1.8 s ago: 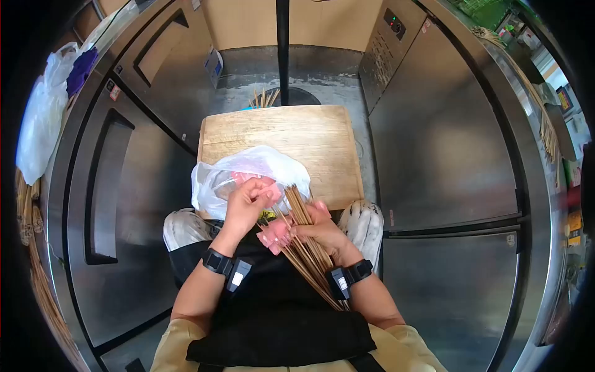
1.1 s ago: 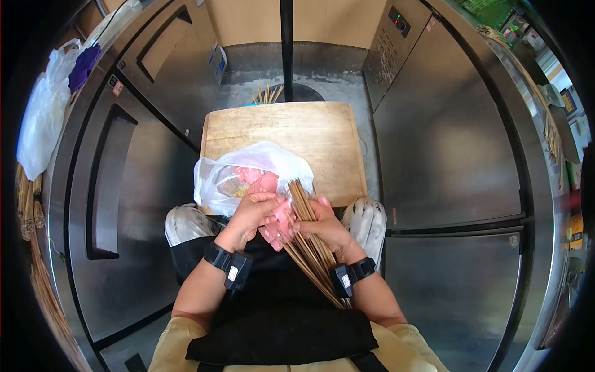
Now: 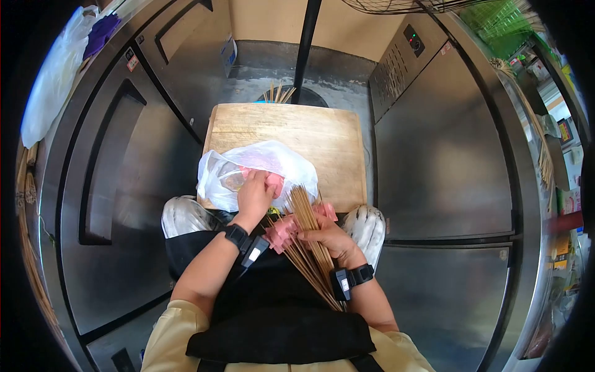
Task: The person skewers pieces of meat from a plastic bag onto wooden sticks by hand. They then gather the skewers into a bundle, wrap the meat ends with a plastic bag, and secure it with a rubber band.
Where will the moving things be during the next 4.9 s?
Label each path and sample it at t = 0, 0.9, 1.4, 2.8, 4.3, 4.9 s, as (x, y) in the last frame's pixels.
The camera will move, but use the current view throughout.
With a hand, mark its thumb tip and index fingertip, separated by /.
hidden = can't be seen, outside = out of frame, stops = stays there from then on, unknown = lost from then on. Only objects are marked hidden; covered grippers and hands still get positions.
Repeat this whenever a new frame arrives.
pink meat slice: hidden (270, 184) (279, 198) hidden hidden hidden
pink meat slice: hidden hidden hidden hidden (284, 198) (292, 216)
left hand: (271, 187)/(266, 177) (270, 178)/(272, 175) (277, 191)/(278, 187) (273, 181)/(274, 174) (279, 188)/(281, 183) (287, 207)/(289, 206)

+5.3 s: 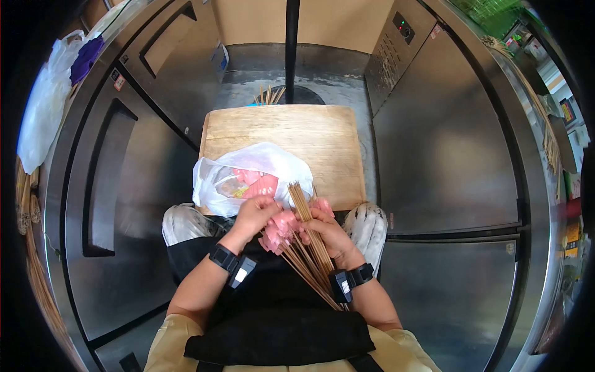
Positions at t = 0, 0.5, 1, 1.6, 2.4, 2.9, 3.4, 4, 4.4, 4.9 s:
pink meat slice: hidden (270, 182) (266, 184) (270, 188) (287, 221) hidden hidden hidden hidden hidden
pink meat slice: hidden hidden hidden hidden hidden hidden hidden (241, 172) (251, 180) (264, 189)
left hand: (278, 206)/(278, 209) (269, 183)/(265, 178) (263, 181)/(258, 182) (270, 186)/(269, 179) (284, 213)/(286, 211) (268, 195)/(264, 194) (250, 162)/(250, 151) (249, 180)/(241, 175) (255, 180)/(256, 175) (263, 192)/(264, 185)
right hand: (302, 225)/(296, 216) (295, 228)/(292, 215) (292, 229)/(289, 216) (291, 230)/(289, 218) (291, 231)/(290, 216) (297, 225)/(293, 215) (296, 224)/(292, 213) (291, 232)/(286, 216) stops

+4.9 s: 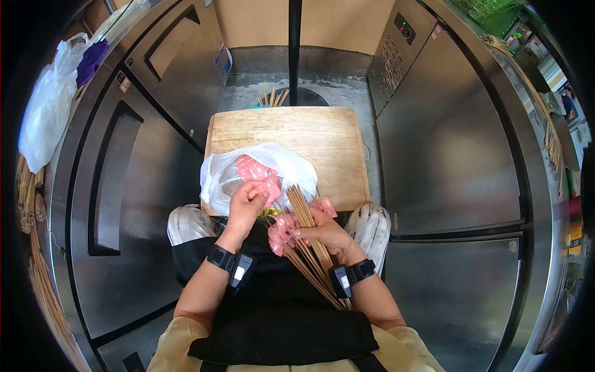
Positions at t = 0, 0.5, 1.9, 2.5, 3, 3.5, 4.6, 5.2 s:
pink meat slice: (269, 190) (278, 199) hidden hidden hidden hidden hidden hidden
pink meat slice: hidden hidden hidden hidden hidden (257, 178) (275, 197) (286, 225)
left hand: (268, 193)/(268, 186) (272, 197)/(272, 195) (258, 180)/(254, 175) (255, 178)/(255, 174) (252, 176)/(252, 169) (262, 185)/(260, 181) (275, 193)/(276, 185) (290, 215)/(290, 217)

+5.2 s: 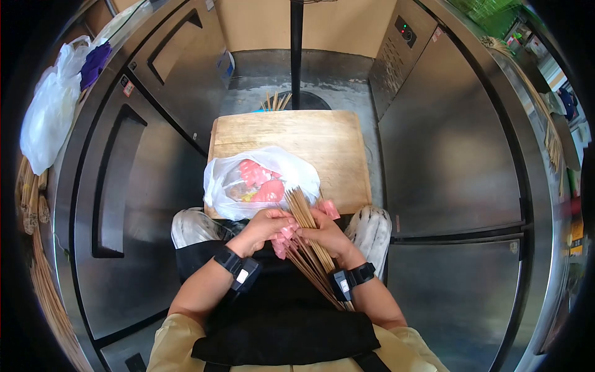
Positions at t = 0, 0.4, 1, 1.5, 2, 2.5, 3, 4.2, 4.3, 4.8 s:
pink meat slice: hidden hidden (257, 177) (270, 188) (278, 192) (281, 202) (290, 227) hidden hidden hidden
left hand: (292, 218)/(292, 220) (259, 182)/(255, 178) (256, 177)/(256, 172) (270, 189)/(270, 184) (274, 193)/(275, 189) (276, 195)/(280, 193) (290, 216)/(291, 219) (258, 191)/(263, 183) (261, 191)/(266, 184) (266, 192)/(267, 187)

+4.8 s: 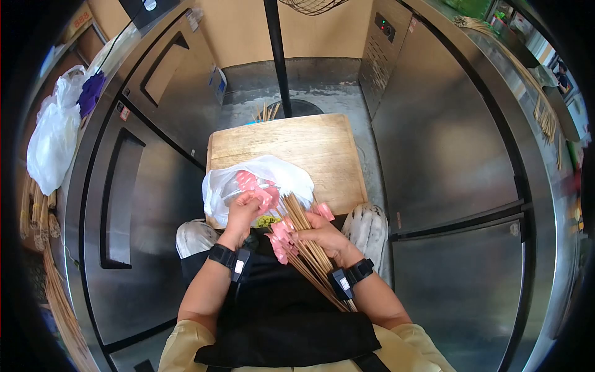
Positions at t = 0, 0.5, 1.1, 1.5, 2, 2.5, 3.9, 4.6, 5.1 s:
pink meat slice: (263, 197) (261, 193) (266, 192) (267, 194) (266, 197) (270, 198) (275, 205) (276, 208) (286, 224)
left hand: (260, 199)/(261, 195) (260, 194)/(258, 189) (266, 193)/(264, 188) (265, 197)/(262, 191) (265, 197)/(261, 192) (272, 201)/(268, 196) (270, 197)/(273, 194) (270, 199)/(273, 200) (285, 215)/(284, 217)

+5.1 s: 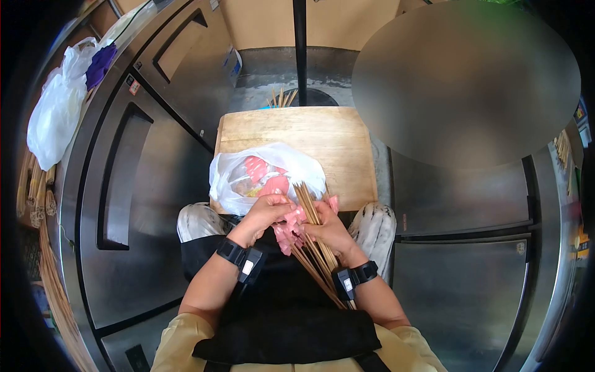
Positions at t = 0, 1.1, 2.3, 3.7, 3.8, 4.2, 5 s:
left hand: (294, 206)/(294, 209) (294, 215)/(289, 207) (296, 226)/(297, 209) (280, 166)/(281, 153) (283, 170)/(285, 153) (276, 163)/(281, 153) (279, 159)/(280, 153)

